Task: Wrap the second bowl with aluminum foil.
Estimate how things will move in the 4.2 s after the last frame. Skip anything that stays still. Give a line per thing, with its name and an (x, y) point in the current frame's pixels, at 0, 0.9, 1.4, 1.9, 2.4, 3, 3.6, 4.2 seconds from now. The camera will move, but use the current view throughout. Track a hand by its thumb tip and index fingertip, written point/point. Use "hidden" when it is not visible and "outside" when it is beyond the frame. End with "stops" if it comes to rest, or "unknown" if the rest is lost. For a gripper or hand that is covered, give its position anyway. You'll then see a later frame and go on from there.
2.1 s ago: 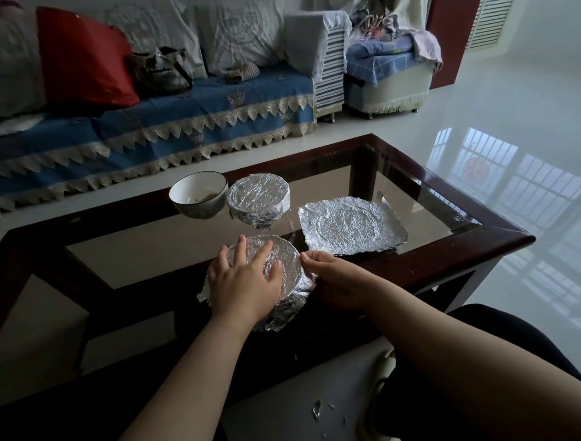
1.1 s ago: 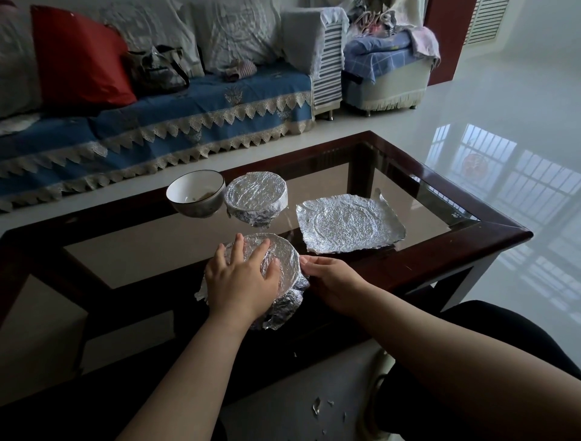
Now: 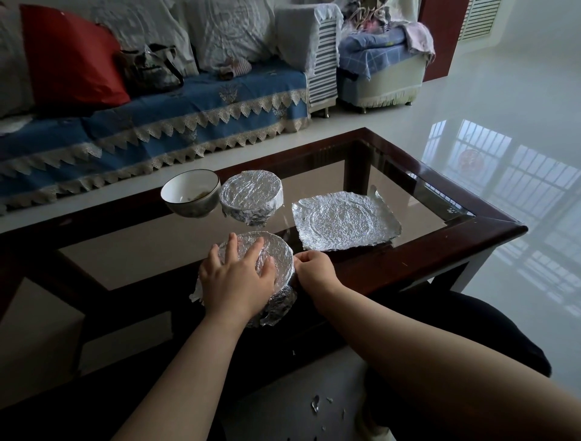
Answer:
left hand: (269, 257)/(260, 232) (266, 256)/(256, 233) (275, 263)/(236, 226) (279, 280)/(258, 234) (281, 278)/(258, 236) (282, 276)/(256, 236) (284, 267)/(249, 235) (284, 264)/(248, 236)
right hand: (288, 257)/(285, 269) (285, 246)/(288, 267) (278, 232)/(278, 230) (281, 237)/(282, 236) (288, 243)/(293, 256) (287, 245)/(288, 239) (282, 248)/(287, 255) (288, 246)/(288, 256)

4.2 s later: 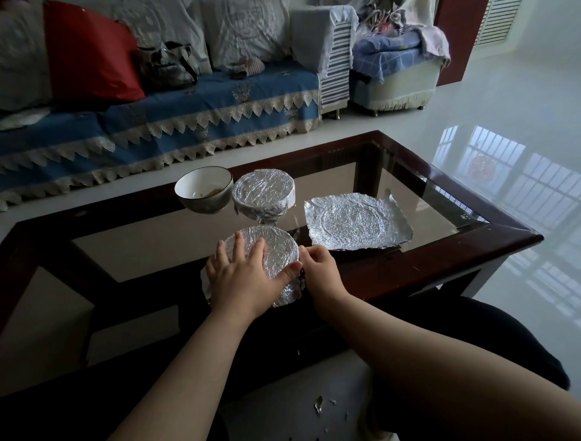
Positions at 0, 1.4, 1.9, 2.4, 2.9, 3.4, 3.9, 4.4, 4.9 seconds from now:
left hand: (297, 263)/(261, 233) (296, 276)/(281, 234) (294, 273)/(277, 233) (295, 269)/(273, 232) (295, 268)/(272, 232) (295, 268)/(272, 231) (295, 266)/(271, 230) (295, 260)/(268, 232) (286, 268)/(246, 232)
right hand: (300, 245)/(299, 255) (297, 244)/(299, 255) (315, 237)/(305, 244) (295, 260)/(295, 252) (295, 258)/(299, 253) (293, 257)/(293, 258) (291, 264)/(290, 257) (293, 260)/(290, 246) (297, 248)/(295, 253)

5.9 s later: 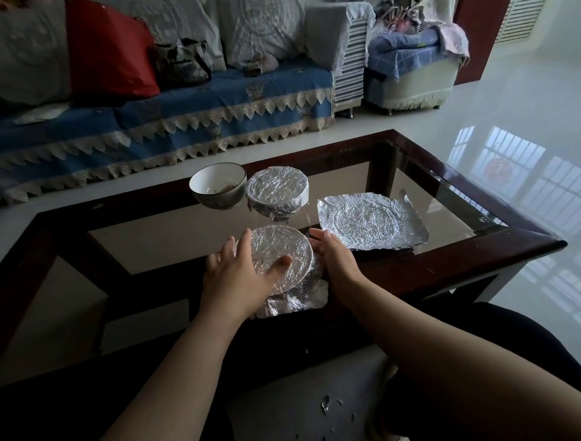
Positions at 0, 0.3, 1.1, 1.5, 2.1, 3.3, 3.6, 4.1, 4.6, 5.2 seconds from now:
left hand: (287, 257)/(246, 225) (290, 264)/(268, 223) (296, 269)/(265, 225) (297, 269)/(263, 223) (294, 262)/(256, 225) (298, 272)/(275, 226) (299, 271)/(274, 226) (299, 271)/(271, 225) (301, 264)/(260, 226) (302, 264)/(261, 228)
right hand: (323, 232)/(308, 235) (324, 224)/(311, 235) (308, 248)/(305, 255) (308, 247)/(303, 257) (318, 245)/(310, 249) (305, 246)/(306, 257) (305, 244)/(300, 258) (304, 250)/(305, 258) (310, 254)/(309, 243) (308, 251)/(296, 248)

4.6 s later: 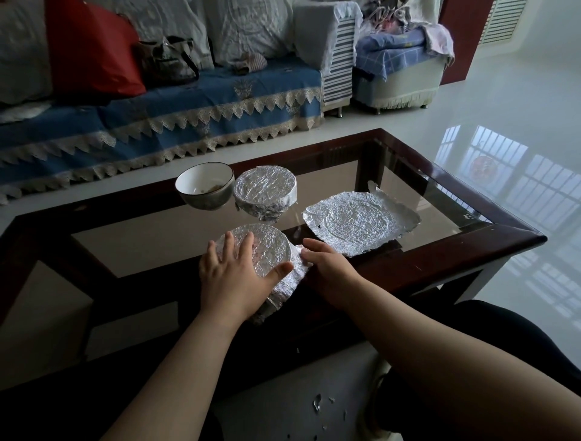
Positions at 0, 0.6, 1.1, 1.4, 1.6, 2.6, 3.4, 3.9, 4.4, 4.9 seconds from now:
left hand: (289, 264)/(248, 226) (289, 264)/(249, 228) (289, 264)/(250, 230) (289, 264)/(250, 231) (288, 264)/(251, 231) (289, 263)/(251, 231) (290, 262)/(250, 232) (269, 250)/(237, 227) (280, 279)/(241, 225) (283, 280)/(240, 227)
right hand: (299, 254)/(298, 243) (296, 251)/(284, 248) (291, 253)/(286, 244) (290, 252)/(275, 250) (290, 251)/(278, 254) (290, 246)/(290, 257) (295, 254)/(289, 270) (288, 236)/(283, 251) (280, 254)/(285, 250) (292, 252)/(295, 265)

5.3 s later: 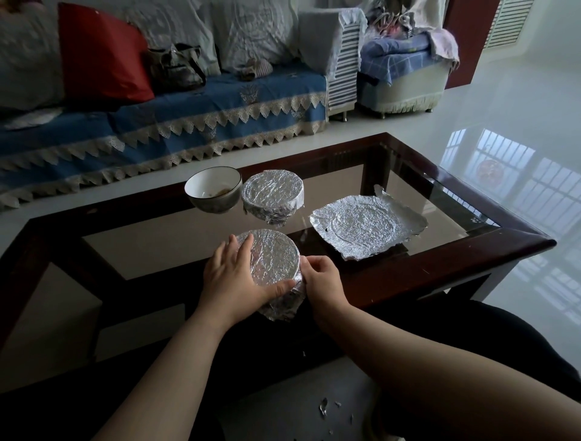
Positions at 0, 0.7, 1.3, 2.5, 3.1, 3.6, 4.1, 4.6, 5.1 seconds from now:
left hand: (292, 282)/(248, 229) (275, 249)/(230, 234) (293, 271)/(235, 234) (294, 278)/(241, 229) (295, 272)/(239, 231) (298, 270)/(234, 231) (293, 275)/(237, 226) (290, 276)/(237, 229) (294, 271)/(228, 233)
right hand: (297, 255)/(297, 264) (294, 251)/(295, 245) (303, 243)/(304, 257) (303, 258)/(301, 248) (309, 250)/(305, 255) (297, 252)/(295, 255) (305, 254)/(301, 246) (306, 250)/(301, 256) (312, 271)/(302, 259)

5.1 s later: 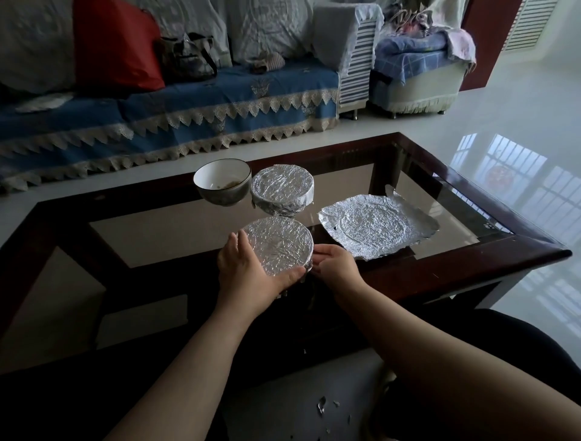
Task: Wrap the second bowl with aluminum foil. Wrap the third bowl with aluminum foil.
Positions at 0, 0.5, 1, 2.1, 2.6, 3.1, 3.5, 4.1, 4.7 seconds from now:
foil-covered bowl: (276, 250) (279, 251) (275, 246) (191, 231) (188, 227) (189, 225) (198, 215) stops
white bowl with food: (222, 181) (222, 181) (222, 181) (222, 181) (220, 179) (211, 150) (253, 181) (287, 250) (287, 249)
left hand: (302, 268)/(237, 226) (304, 267)/(236, 232) (298, 267)/(234, 228) (172, 237)/(185, 239) (167, 235)/(179, 241) (165, 234)/(184, 240) (175, 234)/(204, 249) (249, 247)/(263, 248) (242, 234)/(261, 243)
right hand: (319, 269)/(309, 256) (313, 254)/(310, 250) (314, 244)/(300, 247) (219, 223)/(218, 239) (215, 187)/(219, 198) (211, 157)/(213, 169) (269, 193)/(261, 209) (308, 261)/(304, 274) (351, 264)/(349, 230)

